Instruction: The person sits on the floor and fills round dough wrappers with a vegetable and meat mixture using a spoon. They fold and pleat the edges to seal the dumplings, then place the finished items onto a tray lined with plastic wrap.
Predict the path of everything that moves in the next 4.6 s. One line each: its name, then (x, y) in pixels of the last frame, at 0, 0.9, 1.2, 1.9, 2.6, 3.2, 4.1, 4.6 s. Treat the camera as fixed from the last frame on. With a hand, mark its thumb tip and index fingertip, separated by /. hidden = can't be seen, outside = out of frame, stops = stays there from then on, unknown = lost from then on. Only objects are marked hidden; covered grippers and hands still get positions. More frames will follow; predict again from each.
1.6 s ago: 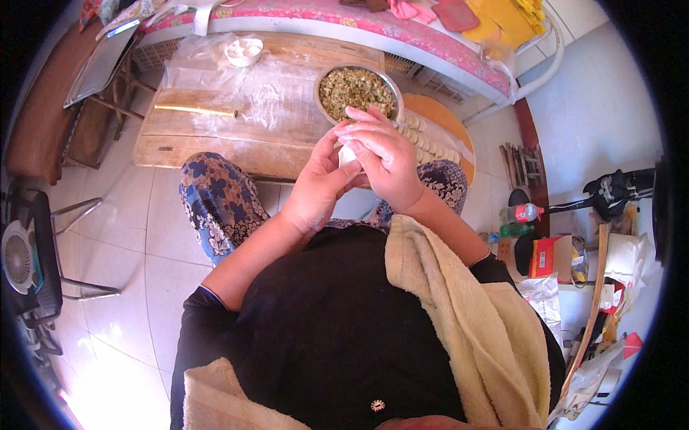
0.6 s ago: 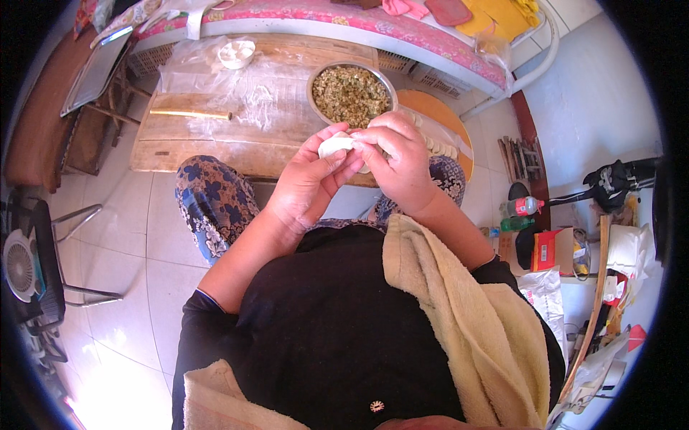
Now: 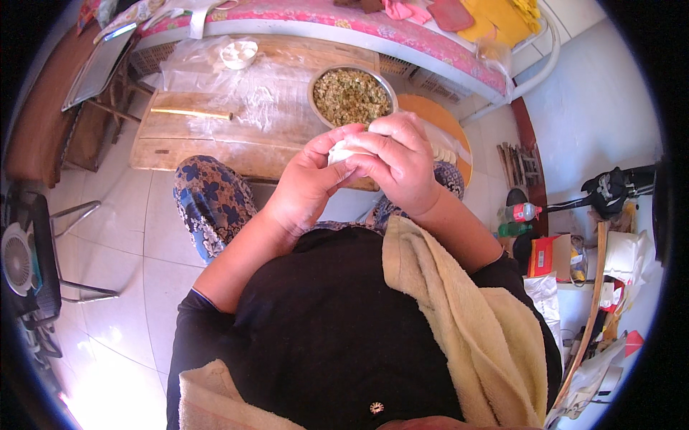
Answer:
pleated dumpling: (344, 152) (348, 153) (354, 153) (442, 141) (420, 138) (422, 134) (426, 128) (426, 128)
left hand: (357, 160)/(360, 129) (359, 168)/(365, 130) (363, 170)/(370, 140) (281, 145)/(280, 135) (284, 153)/(282, 142) stops
right hand: (359, 157)/(360, 144) (358, 162)/(360, 154) (360, 167)/(363, 155) (439, 134)/(430, 135) (420, 138)/(420, 133) (422, 126)/(425, 126) (397, 115)/(399, 117) (405, 124)/(406, 124)

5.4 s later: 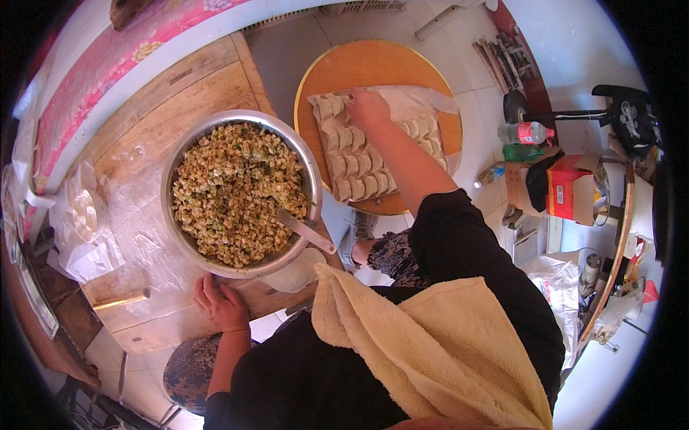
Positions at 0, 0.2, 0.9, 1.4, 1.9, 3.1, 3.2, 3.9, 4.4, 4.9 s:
left hand: (220, 286)/(208, 273) (220, 286)/(208, 274) (220, 287)/(208, 274) (221, 287)/(208, 274) (220, 286)/(208, 274) (219, 285)/(206, 274) (220, 285)/(206, 274) (219, 274)/(207, 266) (224, 287)/(214, 273) (235, 283)/(244, 274)
right hand: (355, 104)/(357, 99) (353, 98)/(356, 97) (364, 100)/(369, 97) (352, 91)/(357, 88) (340, 97)/(343, 95) (378, 93)/(382, 91) (376, 89)/(381, 87) (333, 177)/(341, 181) (296, 229)/(296, 214) (288, 260)/(291, 245)

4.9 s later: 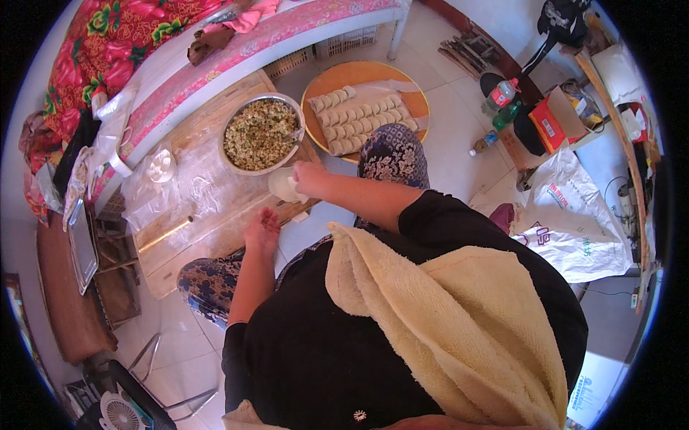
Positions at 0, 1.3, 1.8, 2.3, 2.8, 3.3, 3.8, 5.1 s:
dough wrapper for a dumpling: (285, 184) (253, 185) (251, 187) (250, 187) (260, 155) (253, 168) (248, 165) (250, 176)
flat metal filling spoon: (298, 133) (294, 125) (289, 140) (285, 148) (267, 149) (276, 140) (269, 161) (271, 129)
left hand: (257, 209)/(266, 207) (246, 182)/(251, 174) (240, 185)/(249, 174) (237, 186)/(246, 174) (246, 160)/(255, 146) (239, 171)/(250, 155) (227, 169)/(247, 150) (233, 177)/(246, 163)
right hand: (296, 188)/(298, 179) (299, 125)/(297, 124) (291, 137)/(289, 138) (288, 145)/(284, 147) (287, 152)/(275, 147) (292, 137)/(287, 134) (288, 146)/(284, 152) (280, 123)/(278, 128)

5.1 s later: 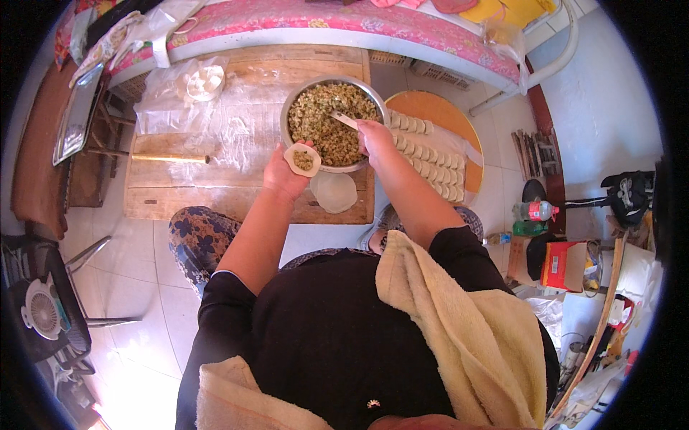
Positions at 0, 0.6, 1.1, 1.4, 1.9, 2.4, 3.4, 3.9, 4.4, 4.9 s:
dough wrapper for a dumpling: (303, 160) (313, 143) (310, 148) (303, 160) (308, 208) (296, 241) (302, 237) (305, 242) (306, 237) (293, 215)
flat metal filling spoon: (346, 120) (340, 140) (356, 145) hidden hidden hidden hidden hidden hidden hidden
left hand: (279, 145)/(302, 140) (283, 128)/(312, 124) (281, 135)/(311, 127) (266, 137)/(310, 138) (290, 199)/(321, 185) (313, 246)/(296, 191) (301, 233)/(310, 216) (308, 236)/(318, 226) (307, 237)/(310, 218) (285, 217)/(286, 203)
right hand: (359, 122)/(353, 124) (363, 149)/(355, 140) (379, 165)/(375, 156) (357, 165)/(362, 155) (323, 220)/(329, 213) (308, 240)/(303, 227) (300, 231)/(294, 221) (300, 232)/(288, 225) (290, 226)/(281, 211) (303, 240)/(297, 207)

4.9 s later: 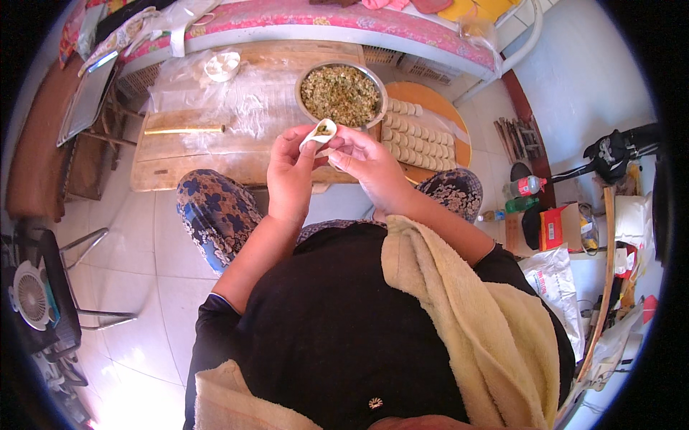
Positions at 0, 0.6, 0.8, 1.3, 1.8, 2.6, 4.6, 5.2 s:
dough wrapper for a dumpling: (322, 137) (328, 151) (330, 150) (336, 154) (333, 153) (338, 157) (381, 169) (406, 122)
left hand: (314, 140)/(314, 129) (331, 158)/(323, 130) (336, 159)/(314, 118) (340, 158)/(345, 134) (338, 155)/(344, 132) (353, 164)/(355, 132) (342, 163)/(341, 153) (283, 157)/(280, 145)
right hand: (333, 152)/(325, 130) (338, 148)/(336, 135) (340, 143)/(339, 131) (339, 145)/(331, 128) (356, 154)/(358, 139) (360, 158)/(358, 145) (372, 155)/(362, 159) (407, 126)/(404, 121)

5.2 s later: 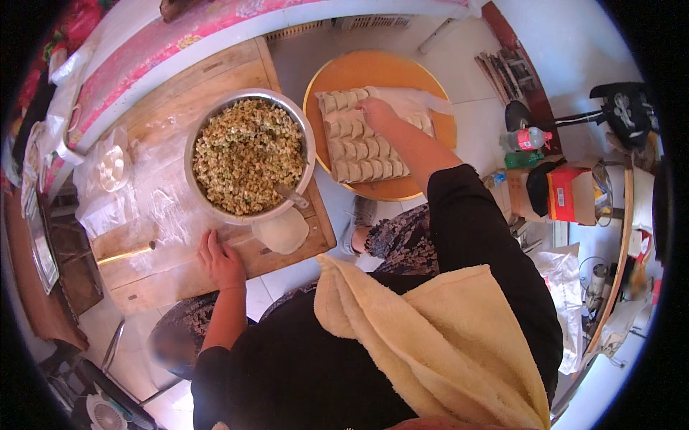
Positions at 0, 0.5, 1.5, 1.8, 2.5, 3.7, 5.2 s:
round dough wrapper: (281, 230) (281, 230) (281, 230) (284, 232) (235, 247) (163, 239) (235, 205)
flat metal filling spoon: (292, 196) (292, 196) (292, 196) (292, 196) (292, 196) (275, 169) (260, 204)
left hand: (223, 244)/(213, 231) (223, 247)/(213, 233) (239, 224)/(232, 222) (273, 216)/(258, 218) (229, 227)/(223, 224) (153, 225)/(158, 208) (217, 179)/(236, 160)
right hand: (363, 115)/(358, 109) (362, 115)/(360, 106) (341, 224)/(345, 219) (325, 216)/(330, 216) (320, 168)/(321, 169) (289, 164)/(285, 158) (302, 203)/(292, 190)

